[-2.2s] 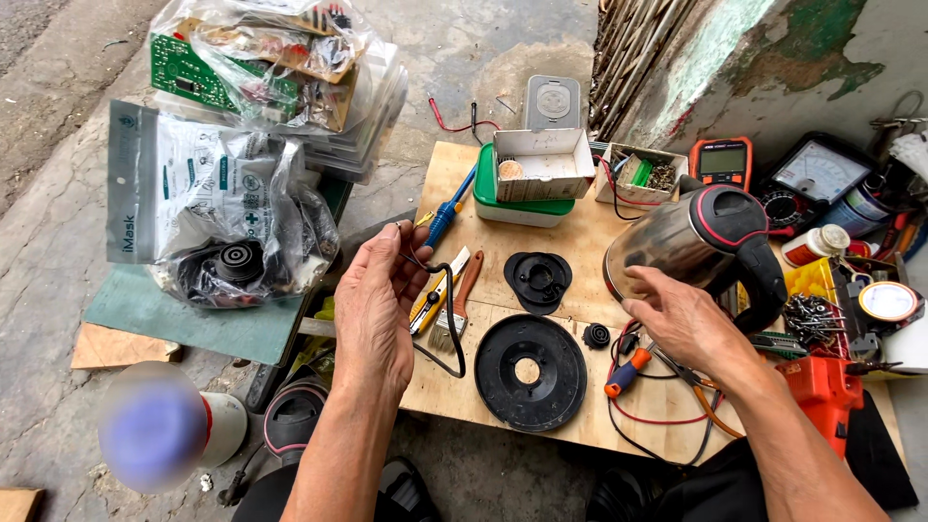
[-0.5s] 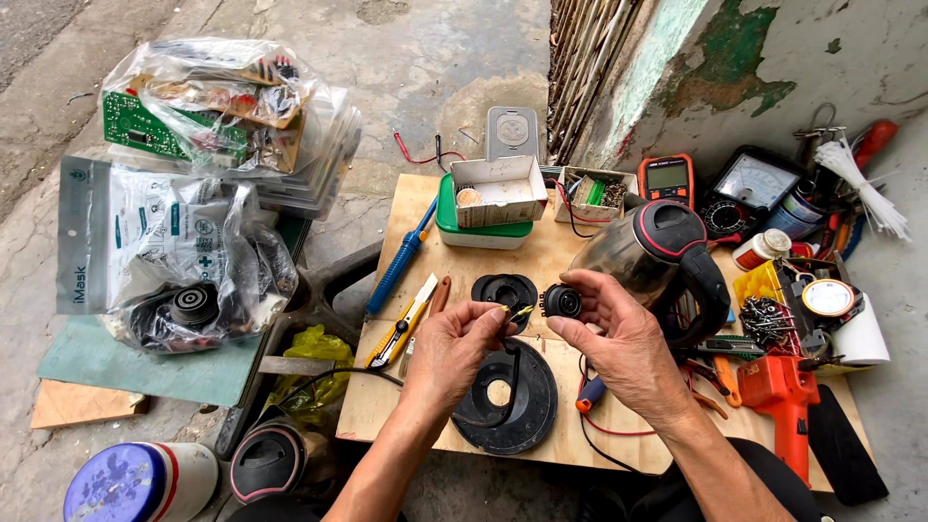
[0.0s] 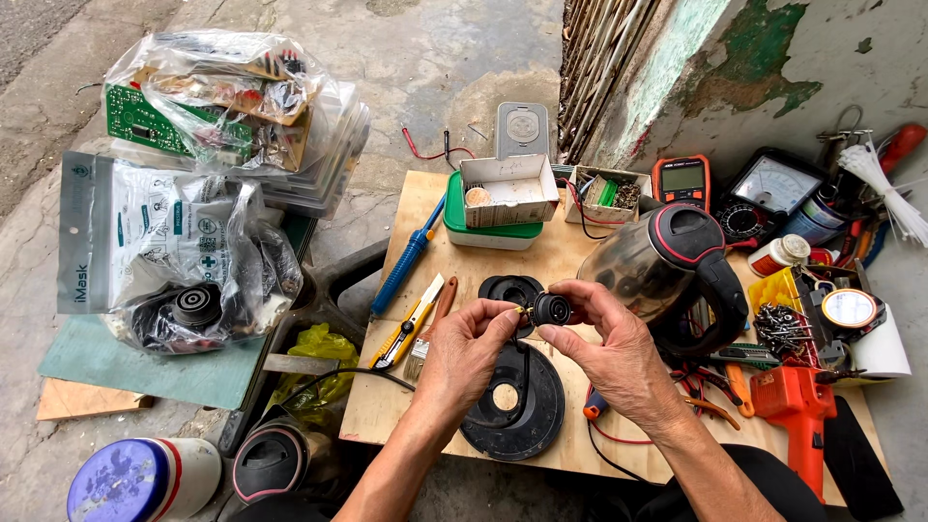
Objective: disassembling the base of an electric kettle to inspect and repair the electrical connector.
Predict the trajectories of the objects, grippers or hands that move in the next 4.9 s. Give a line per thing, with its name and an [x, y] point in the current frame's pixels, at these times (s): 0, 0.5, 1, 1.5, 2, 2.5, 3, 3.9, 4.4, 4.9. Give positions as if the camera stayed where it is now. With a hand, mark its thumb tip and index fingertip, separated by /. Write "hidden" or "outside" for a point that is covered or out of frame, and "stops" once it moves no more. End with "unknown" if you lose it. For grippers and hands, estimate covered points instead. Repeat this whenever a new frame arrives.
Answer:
steel electric kettle: [661, 268] [661, 268] [661, 268] [652, 274] [669, 258] [704, 227] [676, 231] [667, 239] stops
small round black connector: [551, 309] [553, 306] [553, 311] [549, 316] [545, 303] [568, 289] [550, 264] [544, 269] [542, 275] [550, 276]
black power cord with yellow terminals: [522, 384] [494, 403] [499, 408] [515, 412] [519, 405] [446, 413] [439, 409] [445, 411] [442, 406] [438, 406]
left hand: [521, 312]/[527, 307] [516, 306]/[520, 317] [502, 295]/[515, 315] [529, 311]/[530, 329] [527, 305]/[533, 304] [560, 289]/[557, 289] [553, 275]/[546, 270] [544, 276]/[552, 266] [539, 278]/[548, 273] [551, 279]/[549, 274]
right hand: [539, 332]/[550, 284] [551, 332]/[559, 292] [548, 336]/[555, 300] [695, 276]/[721, 257] [713, 259]/[721, 275] [862, 231]/[805, 256] [821, 230]/[775, 247] [794, 239]/[760, 253] [784, 245]/[755, 262] [798, 242]/[764, 264]

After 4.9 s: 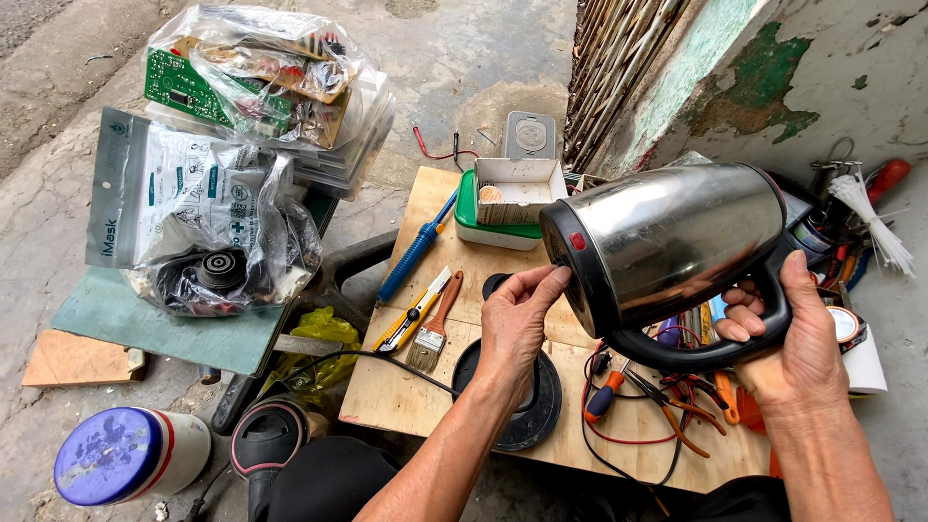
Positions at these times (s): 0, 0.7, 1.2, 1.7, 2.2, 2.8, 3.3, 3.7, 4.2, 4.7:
steel electric kettle: [670, 249] [641, 248] [645, 247] [616, 268] stops
small round black connector: [564, 270] [544, 265] [510, 270] [524, 278] [565, 319] [515, 391] [556, 353] [556, 330] [550, 346] [551, 345]
black power cord with yellow terminals: [447, 389] [432, 380] [509, 382] [515, 386] [526, 412] [510, 429] [525, 393] [522, 414] [504, 408] [507, 408]
left hand: [565, 273]/[561, 270] [548, 263]/[536, 261] [492, 262]/[504, 269] [507, 271]/[525, 273] [556, 301]/[558, 296] [485, 264]/[521, 277] [505, 313]/[511, 314] [530, 333]/[534, 338] [515, 322]/[519, 328] [513, 329]/[517, 336]
right hand: [795, 254]/[762, 274] [767, 247]/[729, 261] [685, 259]/[685, 256] [634, 294]/[644, 292] [593, 296]/[568, 281] [512, 397]/[497, 374] [544, 362]/[552, 342] [572, 330]/[562, 312] [560, 341]/[546, 322] [560, 344]/[550, 325]

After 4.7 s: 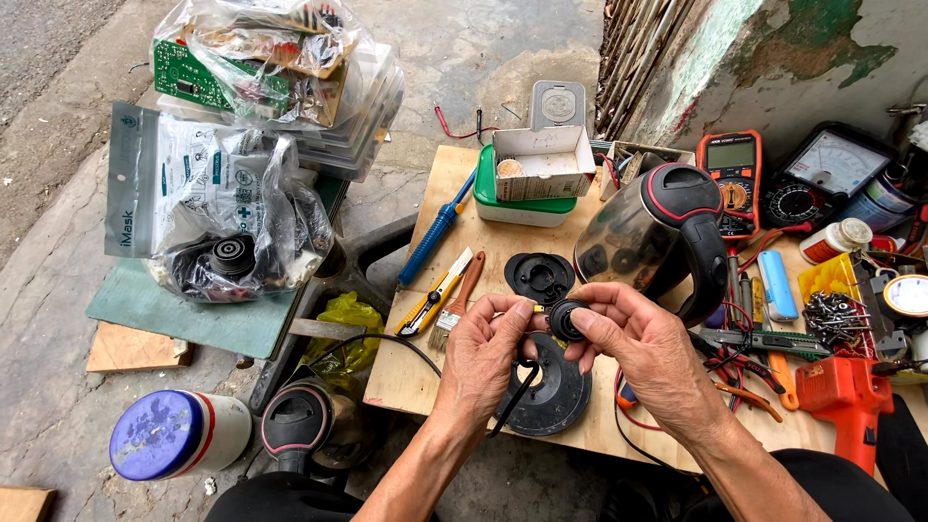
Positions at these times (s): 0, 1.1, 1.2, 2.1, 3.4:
left hand: [526, 304]/[531, 312] [541, 315]/[547, 317] [540, 315]/[546, 319] [541, 316]/[548, 324] [565, 332]/[564, 328]
right hand: [577, 320]/[568, 300] [578, 319]/[560, 297] [579, 319]/[561, 297] [579, 324]/[561, 304] [593, 297]/[576, 285]

